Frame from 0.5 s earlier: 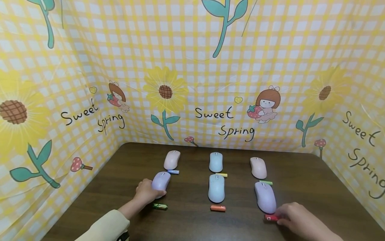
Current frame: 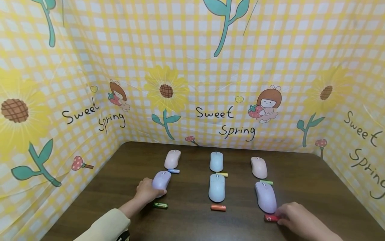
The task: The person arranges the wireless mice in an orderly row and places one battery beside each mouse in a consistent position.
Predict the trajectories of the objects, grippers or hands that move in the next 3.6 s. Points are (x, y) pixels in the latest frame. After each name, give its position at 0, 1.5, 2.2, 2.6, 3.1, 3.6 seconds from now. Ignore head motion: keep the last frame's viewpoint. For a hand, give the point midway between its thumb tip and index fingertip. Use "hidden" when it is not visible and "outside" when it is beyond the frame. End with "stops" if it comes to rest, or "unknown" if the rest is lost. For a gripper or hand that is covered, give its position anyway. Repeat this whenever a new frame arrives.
left hand: (154, 188) (154, 187) (155, 187) (155, 186) (154, 182) (156, 168)
right hand: (269, 221) (270, 220) (270, 220) (270, 220) (270, 219) (277, 202)

